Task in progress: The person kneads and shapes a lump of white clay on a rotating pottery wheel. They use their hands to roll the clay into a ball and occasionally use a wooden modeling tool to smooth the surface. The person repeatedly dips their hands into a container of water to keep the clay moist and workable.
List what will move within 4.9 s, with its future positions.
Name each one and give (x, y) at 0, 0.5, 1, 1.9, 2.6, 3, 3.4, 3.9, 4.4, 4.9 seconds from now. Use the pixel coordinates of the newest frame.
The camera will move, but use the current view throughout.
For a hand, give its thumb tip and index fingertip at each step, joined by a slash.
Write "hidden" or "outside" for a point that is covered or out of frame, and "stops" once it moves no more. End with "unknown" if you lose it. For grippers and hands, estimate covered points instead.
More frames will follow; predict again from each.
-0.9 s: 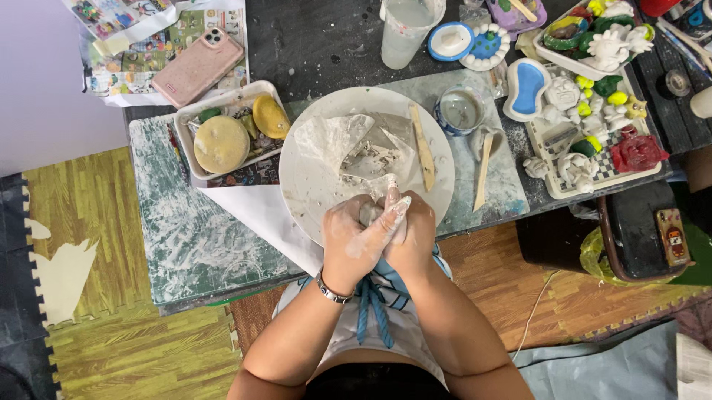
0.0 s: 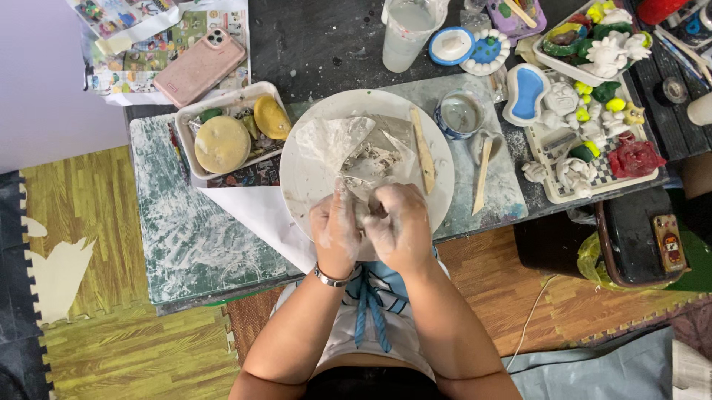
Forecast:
white clay lump: (363, 211) (364, 207) (376, 217) (366, 216) hidden hidden hidden hidden hidden hidden
left hand: (339, 189)/(360, 219) (352, 192)/(365, 210) (369, 201)/(367, 225) (352, 185)/(359, 210) (383, 237)/(393, 226) (396, 227)/(402, 230) (315, 197)/(362, 154) (301, 230)/(314, 190) (369, 289)/(355, 202) (350, 222)/(368, 155)
right hand: (362, 215)/(374, 206) (365, 210)/(371, 216) (384, 205)/(376, 209) (376, 185)/(364, 206) (384, 247)/(372, 234) (403, 227)/(376, 223) (356, 256)/(338, 216) (344, 268)/(328, 222) (391, 269)/(401, 178) (373, 261)/(392, 202)

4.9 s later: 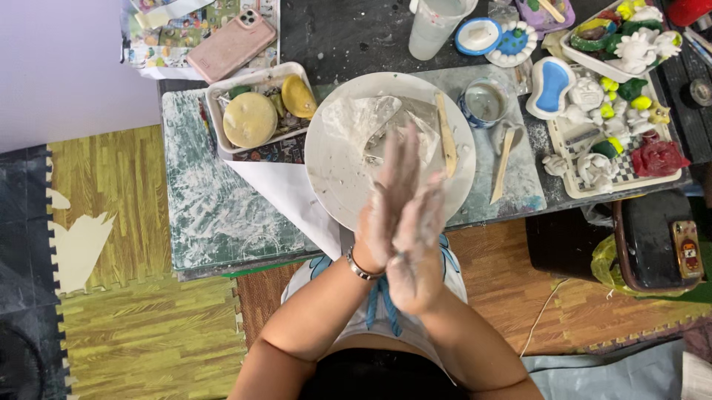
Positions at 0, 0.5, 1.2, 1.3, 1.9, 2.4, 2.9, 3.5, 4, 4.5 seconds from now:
slim wooden modeling tool: (502, 166) (502, 166) (502, 166) (502, 166) (502, 166) (502, 166) (502, 166) (502, 150) (508, 149) (481, 158)
left hand: (372, 194)/(391, 131) (332, 188)/(384, 152) (364, 202)/(406, 159) (365, 203)/(426, 165) (365, 213)/(392, 188) (420, 222)/(447, 206) (361, 198)/(409, 174) (375, 199)/(392, 197) (365, 199)/(388, 198) (363, 190)/(404, 175)
right hand: (393, 234)/(415, 175) (362, 262)/(381, 192) (376, 302)/(393, 213) (374, 309)/(398, 222) (380, 327)/(390, 227) (438, 238)/(442, 187) (387, 270)/(395, 203) (493, 163)/(544, 144) (492, 165)/(531, 143) (426, 208)/(438, 181)

